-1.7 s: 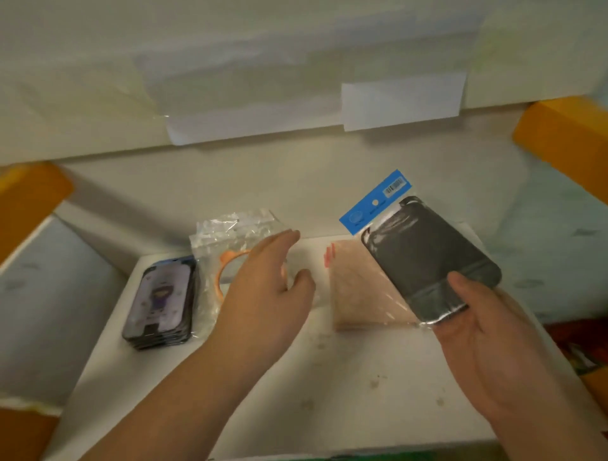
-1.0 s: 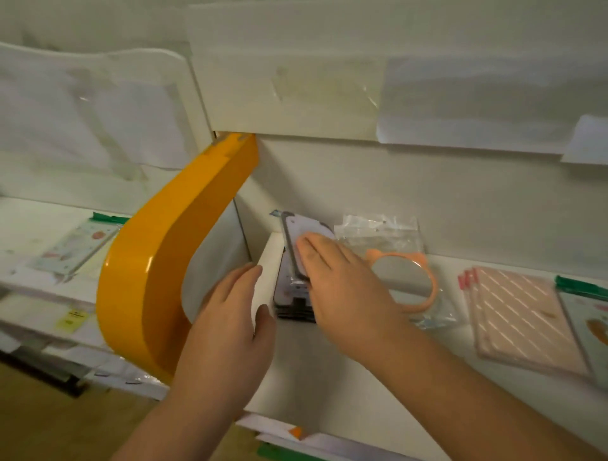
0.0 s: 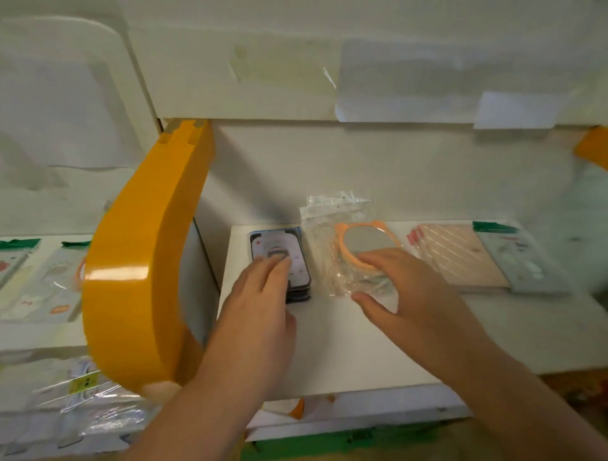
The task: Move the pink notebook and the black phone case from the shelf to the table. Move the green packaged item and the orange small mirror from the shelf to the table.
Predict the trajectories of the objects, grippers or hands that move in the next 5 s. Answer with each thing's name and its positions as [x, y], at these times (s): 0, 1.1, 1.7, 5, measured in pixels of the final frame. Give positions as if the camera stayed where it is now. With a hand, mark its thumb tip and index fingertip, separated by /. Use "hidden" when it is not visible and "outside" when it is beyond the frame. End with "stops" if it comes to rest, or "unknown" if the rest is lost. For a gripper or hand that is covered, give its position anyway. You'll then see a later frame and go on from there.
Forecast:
green footprint packet with red bear: [8, 263] [8, 263] [8, 263] outside
small orange mirror with ears: hidden [114, 267] [114, 267] outside
left hand: [280, 306]/[288, 251] outside outside outside
right hand: [355, 295]/[353, 256] outside outside outside

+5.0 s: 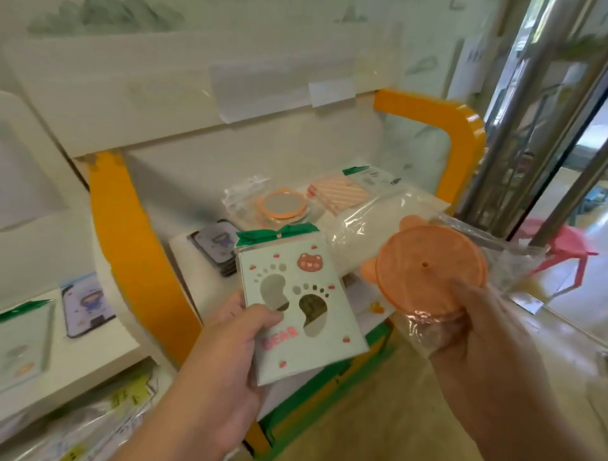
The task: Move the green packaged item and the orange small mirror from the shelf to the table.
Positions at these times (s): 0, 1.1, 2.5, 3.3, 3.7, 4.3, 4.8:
green footprint packet with red bear: [297, 302] [364, 179] [371, 173] stops
small orange mirror with ears: [429, 270] [420, 164] [290, 179] [278, 203] [279, 203] stops
left hand: [285, 312]/[288, 277] [358, 192]/[353, 179] [279, 193]/[260, 180] [263, 220]/[245, 197] [265, 219]/[250, 195] [267, 233]/[243, 206] [298, 265]/[269, 221]
right hand: [414, 285]/[446, 258] [416, 168]/[420, 157] [317, 191]/[296, 172] [288, 223]/[281, 210] [288, 223]/[279, 206] [298, 201]/[294, 188] [312, 229]/[299, 203]

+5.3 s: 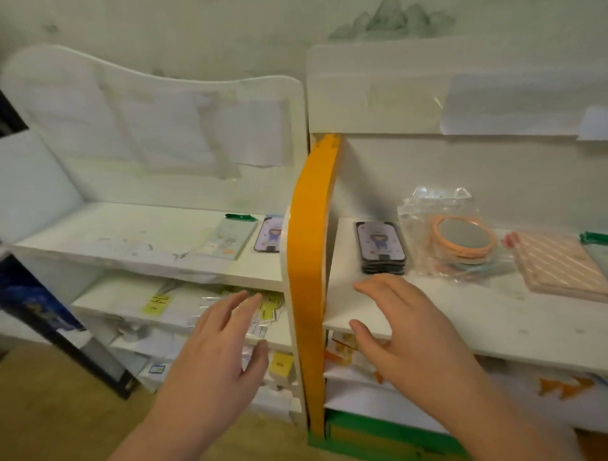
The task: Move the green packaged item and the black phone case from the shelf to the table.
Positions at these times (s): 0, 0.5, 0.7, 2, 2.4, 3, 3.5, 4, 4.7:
green footprint packet with white cat: [228, 237] [228, 237] [228, 237] [205, 226] [190, 229] [181, 216] [188, 208] [231, 252] [402, 288]
black phone case with cartoon print: [271, 234] [271, 234] [271, 234] [273, 233] [278, 234] [262, 229] [255, 220] [353, 326] [532, 328]
left hand: [269, 340]/[263, 288] [154, 285]/[154, 249] [164, 269]/[165, 239] [196, 217]/[194, 214] [178, 224]/[178, 217] [169, 209]/[170, 203] [173, 201]/[175, 195] [210, 245]/[214, 239] [385, 277]/[392, 261]
right hand: [351, 324]/[348, 283] [195, 292]/[207, 258] [199, 281]/[212, 253] [243, 241]/[269, 224] [252, 251]/[272, 248] [246, 236]/[247, 223] [221, 218]/[231, 218] [302, 359]/[318, 343] [545, 349]/[540, 325]

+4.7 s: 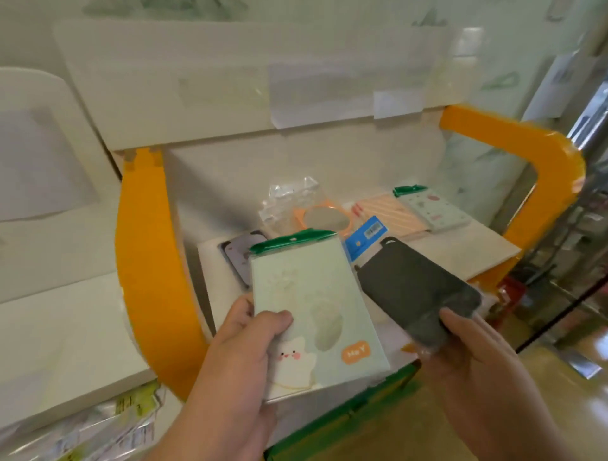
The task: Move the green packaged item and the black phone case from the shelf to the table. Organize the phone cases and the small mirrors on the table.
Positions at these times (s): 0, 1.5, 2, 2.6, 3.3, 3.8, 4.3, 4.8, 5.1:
green footprint packet with white cat: [313, 312] [264, 229] [360, 230] [433, 199] [432, 205] stops
black phone case with cartoon print: [414, 287] hidden [254, 253] [254, 253] [254, 253] [254, 253] [254, 253] [253, 254] [258, 258]
stack of packaged phone cases: [241, 261] [241, 261] [241, 261] [241, 261] [241, 261] [241, 261] [241, 261] [255, 262] [259, 266]
left hand: [295, 313]/[294, 289] [259, 218]/[239, 219] [351, 233]/[353, 212] [434, 200]/[433, 193] [438, 201]/[430, 185] [311, 226]/[297, 211] [253, 269]/[252, 266] [255, 272]/[253, 264] [255, 272]/[233, 271]
right hand: [446, 312]/[429, 289] [293, 243]/[270, 228] [437, 215]/[435, 191] [502, 214]/[496, 194] [470, 207]/[461, 189] [375, 214]/[362, 197] [299, 276]/[278, 249] [276, 279]/[259, 253] [279, 274]/[269, 260]

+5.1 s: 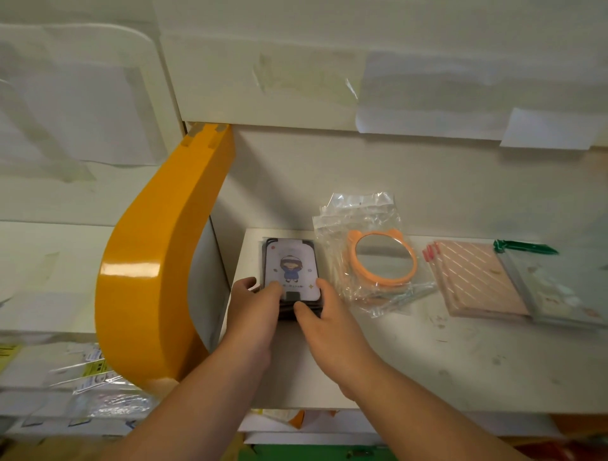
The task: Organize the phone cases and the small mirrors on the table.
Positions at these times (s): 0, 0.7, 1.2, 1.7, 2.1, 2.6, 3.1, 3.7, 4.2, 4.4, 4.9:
small orange mirror with ears: [383, 258] [383, 258] [383, 258] [383, 258] [383, 258] [383, 258] [383, 258] [383, 259] [388, 270] [394, 278] [411, 319]
black phone case with cartoon print: [291, 270] [299, 308] [302, 328] [284, 294] [274, 289] [276, 277] [286, 264] [283, 269] stops
stack of packaged phone cases: [291, 278] [299, 298] [302, 312] [285, 293] [274, 297] [276, 285] [284, 272] [280, 276] stops
stack of bagged round mirrors: [378, 267] [378, 267] [378, 267] [378, 267] [378, 267] [378, 267] [378, 267] [380, 267] [384, 271] [389, 270] [403, 297]
left hand: [278, 287]/[260, 275] [308, 341]/[287, 297] [300, 347]/[290, 301] [283, 304]/[273, 290] [271, 297]/[264, 296] [275, 282]/[269, 279] [310, 257]/[293, 245] [386, 261]/[357, 266] [393, 278]/[368, 267] [396, 291]/[373, 258] [399, 337]/[386, 289]
right hand: [299, 302]/[295, 282] [303, 333]/[314, 292] [306, 339]/[313, 297] [293, 300]/[296, 284] [283, 309]/[281, 308] [294, 322]/[286, 285] [354, 338]/[341, 312] [399, 245]/[390, 269] [400, 266]/[396, 274] [404, 279]/[401, 267] [413, 341]/[421, 298]

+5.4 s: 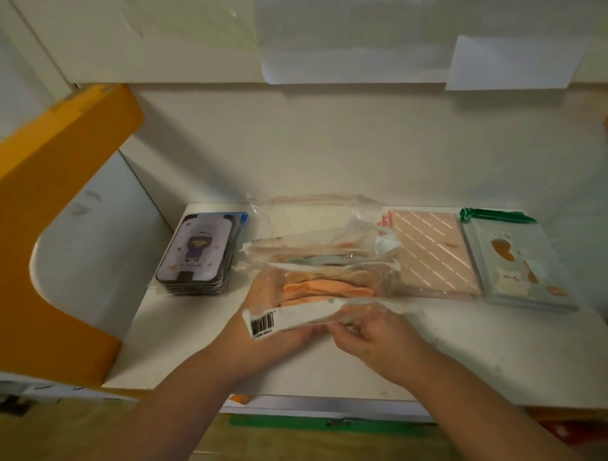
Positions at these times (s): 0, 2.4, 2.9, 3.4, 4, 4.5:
small orange mirror with ears: [328, 295] hidden hidden hidden [325, 243] [322, 242]
stack of bagged round mirrors: [323, 276] hidden hidden hidden [324, 258] [322, 257]

